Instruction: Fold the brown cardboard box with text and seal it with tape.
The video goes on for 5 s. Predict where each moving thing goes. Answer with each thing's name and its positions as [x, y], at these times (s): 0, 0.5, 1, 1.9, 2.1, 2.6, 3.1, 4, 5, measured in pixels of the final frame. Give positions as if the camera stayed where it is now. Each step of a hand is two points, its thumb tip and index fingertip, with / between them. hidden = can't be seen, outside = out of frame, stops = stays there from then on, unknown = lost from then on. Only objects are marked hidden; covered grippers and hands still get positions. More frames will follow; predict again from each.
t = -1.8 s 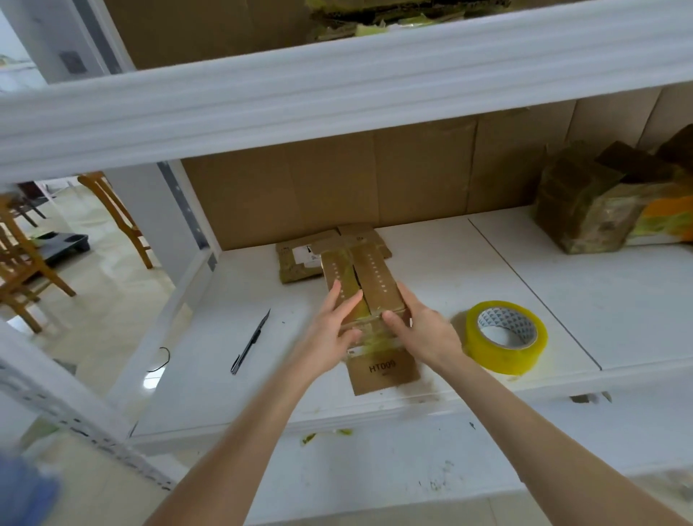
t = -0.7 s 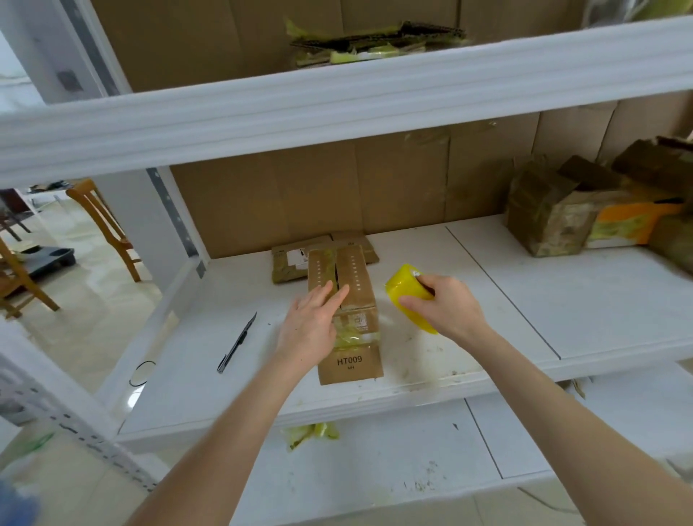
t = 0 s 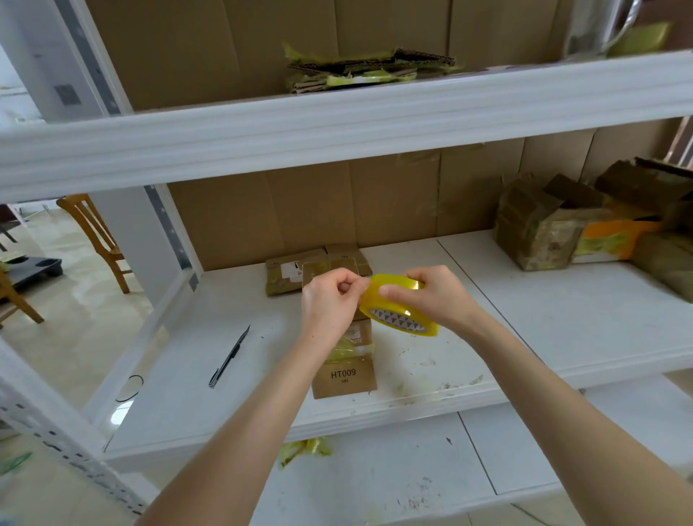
brown cardboard box with HT009 text: [344, 336] [344, 336] [344, 336] [344, 336] [344, 336] [344, 336] [325, 301] [335, 311] [326, 312]
yellow tape roll: [400, 305] [403, 309] [412, 325] [406, 318] [403, 319] [388, 319] [380, 318] [401, 319] [398, 322]
left hand: [365, 279]/[368, 288] [339, 280]/[344, 289] [308, 289]/[314, 298] [278, 322]/[281, 323] [281, 325]/[283, 325] [291, 320]/[294, 321] [327, 328]/[342, 313] [318, 339]/[345, 312] [304, 324]/[302, 298]
right hand: [375, 289]/[395, 303] [401, 306]/[407, 307] [409, 318]/[412, 322] [396, 304]/[394, 298] [394, 308]/[392, 302] [382, 310]/[383, 305] [375, 310]/[373, 302] [391, 308]/[398, 298] [389, 311]/[389, 310]

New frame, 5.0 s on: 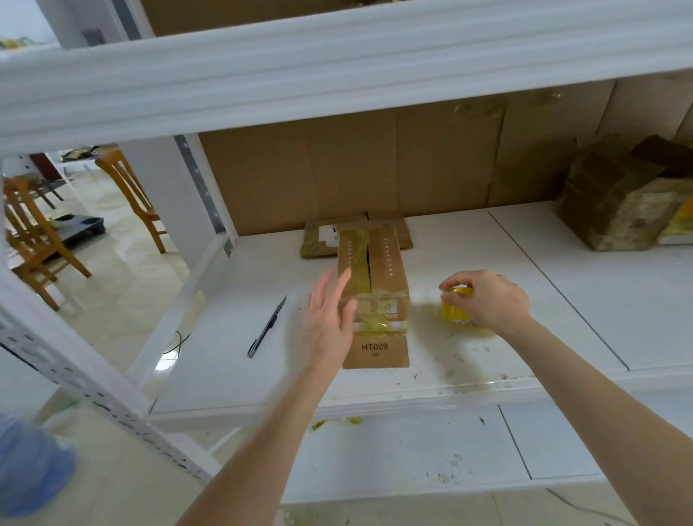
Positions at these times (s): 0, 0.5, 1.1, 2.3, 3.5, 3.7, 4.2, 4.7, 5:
yellow tape roll: [457, 305] [456, 305] [458, 305] [459, 307] [470, 300] [464, 300] [477, 303] [494, 305] [504, 296]
thin black pen-like cutter: [267, 326] [274, 315] [409, 311] [426, 298] [292, 282] [273, 308] [268, 335] stops
left hand: [349, 300]/[346, 272] [268, 324]/[262, 326] [392, 323]/[394, 314] [408, 318]/[418, 289] [282, 292]/[284, 289] [260, 321]/[266, 320] [458, 276]/[455, 267] [470, 268]/[475, 254] [478, 273]/[478, 271]
right hand: [442, 290]/[441, 289] [439, 288]/[439, 290] [444, 284]/[442, 292] [441, 288]/[445, 293] [463, 261]/[461, 261] [459, 263]/[457, 263] [467, 268]/[464, 269] [485, 287]/[490, 262] [495, 293]/[496, 267]

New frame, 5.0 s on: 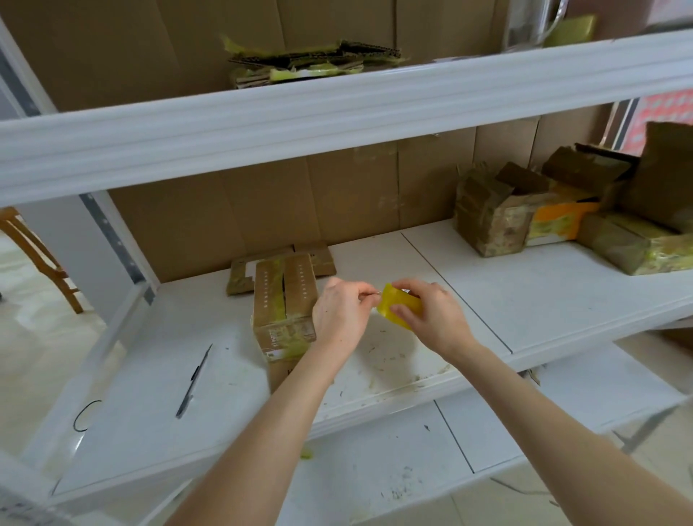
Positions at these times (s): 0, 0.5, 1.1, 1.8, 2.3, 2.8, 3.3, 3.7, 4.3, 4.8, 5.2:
brown cardboard box with HT009 text: [286, 313] [286, 313] [290, 317] [297, 323] [298, 323] [300, 322] [289, 274] [380, 228] [525, 238] [541, 267] [535, 265]
yellow tape roll: [400, 306] [392, 306] [411, 330] stops
left hand: [377, 289]/[378, 287] [337, 288]/[342, 291] [268, 327]/[258, 303] [254, 333]/[254, 314] [252, 324]/[266, 321] [258, 316]/[279, 333] [269, 306]/[272, 290] [346, 243]/[336, 218] [546, 241]/[546, 215] [586, 249]/[523, 248] [582, 236]/[565, 242]
right hand: [394, 304]/[393, 281] [388, 313]/[388, 293] [299, 331]/[315, 300] [328, 322]/[322, 306] [314, 309]/[317, 325] [310, 309]/[313, 328] [319, 283]/[314, 297] [391, 223]/[398, 222] [618, 212]/[602, 222] [643, 236]/[647, 218] [636, 247]/[630, 227]

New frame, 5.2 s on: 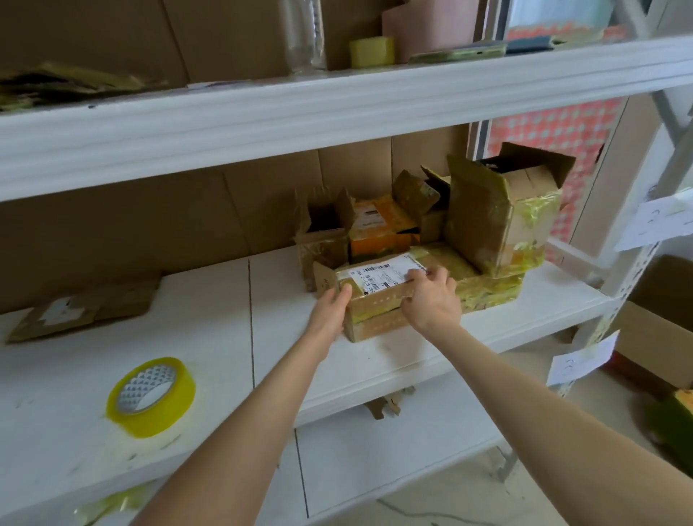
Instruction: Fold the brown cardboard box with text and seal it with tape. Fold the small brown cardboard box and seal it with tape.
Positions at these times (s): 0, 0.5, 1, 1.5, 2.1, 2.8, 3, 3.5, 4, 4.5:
small brown cardboard box with torn white label: [87, 307] [87, 307] [87, 307] [87, 307] [87, 307] [87, 307] [86, 308] [69, 304] outside outside
left hand: [350, 284]/[349, 286] [266, 333]/[252, 302] [77, 394]/[63, 360] outside outside outside [14, 321]/outside outside outside outside
right hand: [408, 294]/[411, 271] [310, 328]/[308, 296] [115, 384]/[124, 348] [12, 392]/[21, 359] [13, 366]/[18, 342] [76, 341]/[101, 311] [91, 331]/[114, 305] [80, 301]/[136, 280] outside/[48, 315] outside

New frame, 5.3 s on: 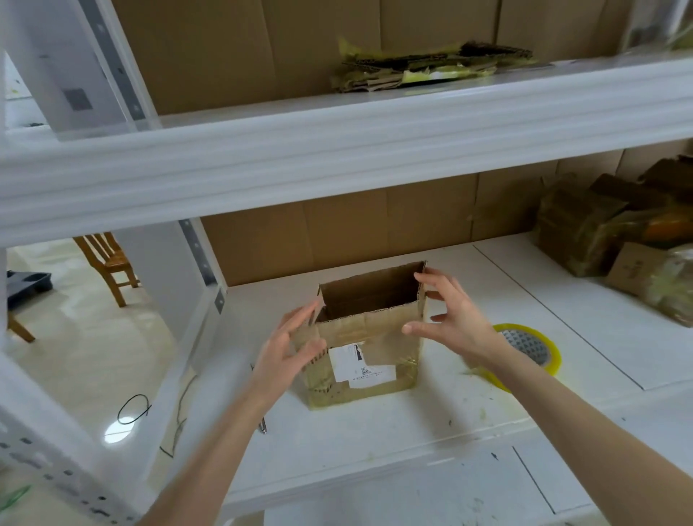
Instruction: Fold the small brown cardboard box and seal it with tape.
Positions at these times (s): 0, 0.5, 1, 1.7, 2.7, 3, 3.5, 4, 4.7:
yellow tape roll: [523, 354] [523, 354] [523, 354] [523, 354] [523, 354] [523, 354] [511, 346] [396, 296] [376, 291]
small brown cardboard box with torn white label: [364, 338] [363, 337] [362, 335] [367, 337] [367, 357] [368, 357] [375, 359] [373, 366] [375, 369]
left hand: [327, 332]/[319, 296] [334, 286]/[335, 278] [287, 291]/[300, 289] [325, 326]/[293, 284] [338, 329]/[329, 307] [361, 346]/[355, 310] [365, 350]/[357, 317] [363, 326]/[352, 316] [315, 297]/[328, 316]
right hand: [402, 323]/[413, 273] [407, 324]/[414, 283] [406, 322]/[398, 318] [396, 315]/[429, 271] [387, 342]/[395, 301] [383, 341]/[393, 304] [500, 349]/[494, 329] [359, 268]/[354, 277] [372, 296]/[374, 259]

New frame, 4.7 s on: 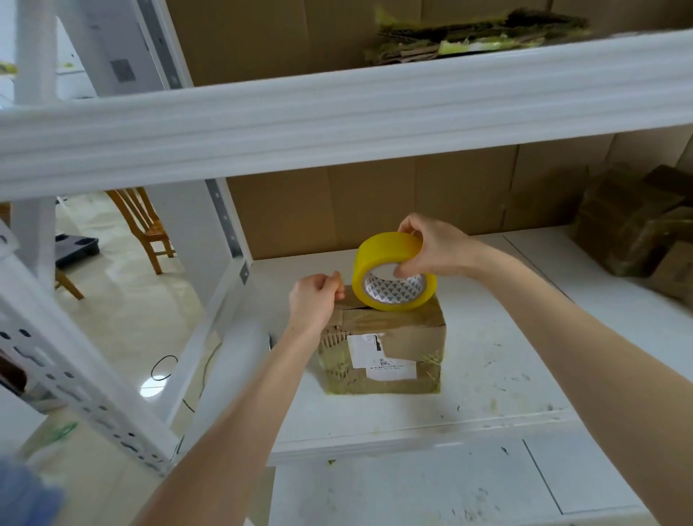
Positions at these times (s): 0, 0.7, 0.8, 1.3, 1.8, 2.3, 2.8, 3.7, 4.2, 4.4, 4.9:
yellow tape roll: [394, 271] [414, 280] [412, 280] [405, 287] [414, 281] [489, 288] [489, 289] [505, 290] [474, 327] [474, 327] [489, 330]
small brown cardboard box with torn white label: [382, 345] [382, 345] [382, 345] [382, 345] [387, 350] [391, 345] [387, 335] [380, 318] [387, 312] [377, 312] [370, 312]
left hand: [333, 272]/[344, 292] [302, 295]/[309, 313] [301, 299]/[309, 318] [307, 320]/[299, 298] [377, 346]/[355, 291] [375, 340]/[358, 291] [371, 341]/[360, 288] [373, 319]/[371, 280] [412, 311]/[379, 275] [435, 306]/[413, 270] [413, 310]/[405, 274]
right hand: [389, 275]/[395, 239] [379, 273]/[379, 240] [377, 273]/[376, 240] [367, 276]/[366, 241] [422, 281]/[415, 251] [473, 271]/[465, 248] [492, 288]/[488, 258] [480, 290]/[480, 253] [464, 298]/[457, 294] [452, 295]/[451, 293] [458, 303]/[455, 294]

